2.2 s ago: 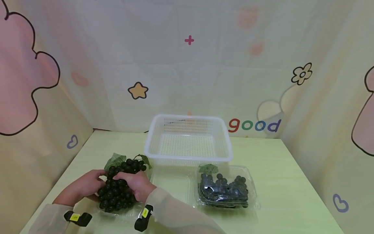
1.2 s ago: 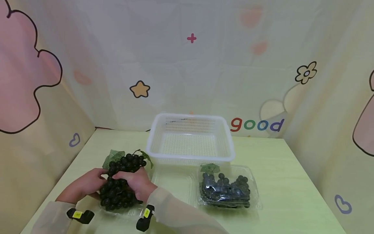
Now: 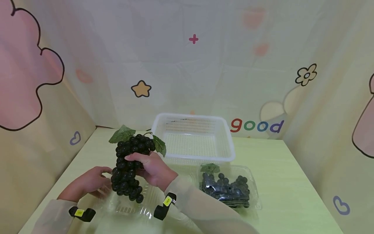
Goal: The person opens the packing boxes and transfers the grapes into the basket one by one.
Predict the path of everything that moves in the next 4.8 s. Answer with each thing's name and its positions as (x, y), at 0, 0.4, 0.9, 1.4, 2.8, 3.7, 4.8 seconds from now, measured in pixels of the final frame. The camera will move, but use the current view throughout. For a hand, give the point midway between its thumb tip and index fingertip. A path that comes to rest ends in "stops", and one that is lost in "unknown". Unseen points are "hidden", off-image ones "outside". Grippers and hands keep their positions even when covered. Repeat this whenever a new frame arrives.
dark grape bunch with green leaves: (131, 164) (140, 150) (157, 131) (167, 120) (172, 131) (173, 139) (176, 140)
right hand: (133, 151) (143, 139) (158, 122) (168, 112) (175, 126) (173, 135) (185, 133)

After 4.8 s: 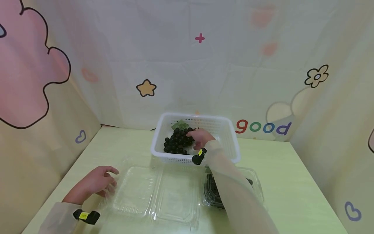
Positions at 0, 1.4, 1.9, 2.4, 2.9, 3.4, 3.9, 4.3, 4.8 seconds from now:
left hand: (123, 172) (125, 166) (126, 162) (144, 157) (163, 164) (188, 177) (200, 185) (202, 186) (203, 187)
right hand: (189, 133) (210, 136) (214, 144) (212, 157) (212, 176) (214, 190) stops

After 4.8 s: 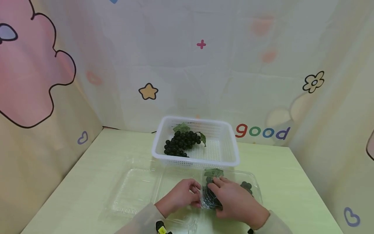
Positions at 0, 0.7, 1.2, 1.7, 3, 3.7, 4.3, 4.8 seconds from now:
dark grape bunch with green leaves: (215, 194) (215, 194) (215, 194) (215, 194) (215, 194) (215, 194) (231, 189) (242, 190)
left hand: (203, 189) (204, 188) (204, 187) (204, 186) (204, 187) (204, 187) (207, 191) (215, 201)
right hand: (213, 193) (213, 195) (213, 193) (211, 190) (240, 194) (243, 191) (248, 182) (252, 172)

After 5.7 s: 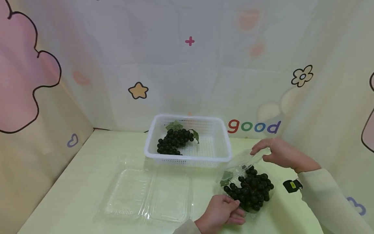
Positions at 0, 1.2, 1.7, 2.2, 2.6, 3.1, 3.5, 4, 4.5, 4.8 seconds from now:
dark grape bunch with green leaves: (250, 189) (258, 177) (260, 175) (259, 173) (256, 172) (254, 176) (251, 176) (247, 178) (245, 180) (243, 181)
clear plastic clamshell box: (248, 186) (258, 174) (260, 172) (260, 170) (259, 166) (258, 167) (257, 168) (256, 171) (254, 174) (252, 176)
left hand: (238, 198) (247, 185) (247, 180) (248, 181) (240, 175) (235, 172) (229, 169) (223, 169) (221, 170) (220, 171)
right hand: (254, 154) (266, 144) (268, 143) (269, 139) (272, 136) (276, 134) (281, 136) (283, 145) (281, 154) (277, 161)

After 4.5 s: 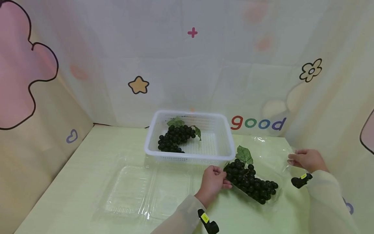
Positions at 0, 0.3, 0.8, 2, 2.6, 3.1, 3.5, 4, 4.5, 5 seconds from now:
dark grape bunch with green leaves: (249, 181) (248, 182) (248, 181) (246, 184) (240, 189) (233, 192) (229, 194) (221, 194) (216, 193) (216, 194)
clear plastic clamshell box: (257, 173) (255, 175) (256, 175) (255, 178) (253, 184) (250, 189) (248, 194) (243, 196) stops
left hand: (224, 168) (223, 169) (223, 170) (243, 192) (229, 193) (219, 187) (213, 185) (205, 184) (201, 182) (201, 182)
right hand: (286, 153) (282, 159) (282, 157) (255, 165) (254, 173) (252, 180) (248, 183) (241, 184) (238, 184) (239, 179)

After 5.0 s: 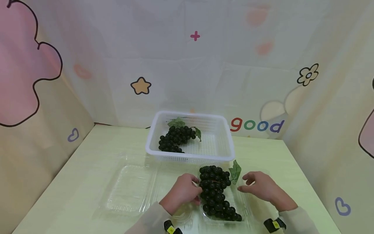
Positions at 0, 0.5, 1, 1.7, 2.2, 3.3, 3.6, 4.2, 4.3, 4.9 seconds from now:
dark grape bunch with green leaves: (216, 193) (216, 193) (217, 193) (217, 193) (217, 192) (218, 192) (219, 190) (222, 189) (222, 188) (229, 184)
right hand: (238, 179) (228, 180) (219, 184) (213, 181) (211, 178) (210, 178) (212, 178) (215, 177) (215, 177) (223, 172)

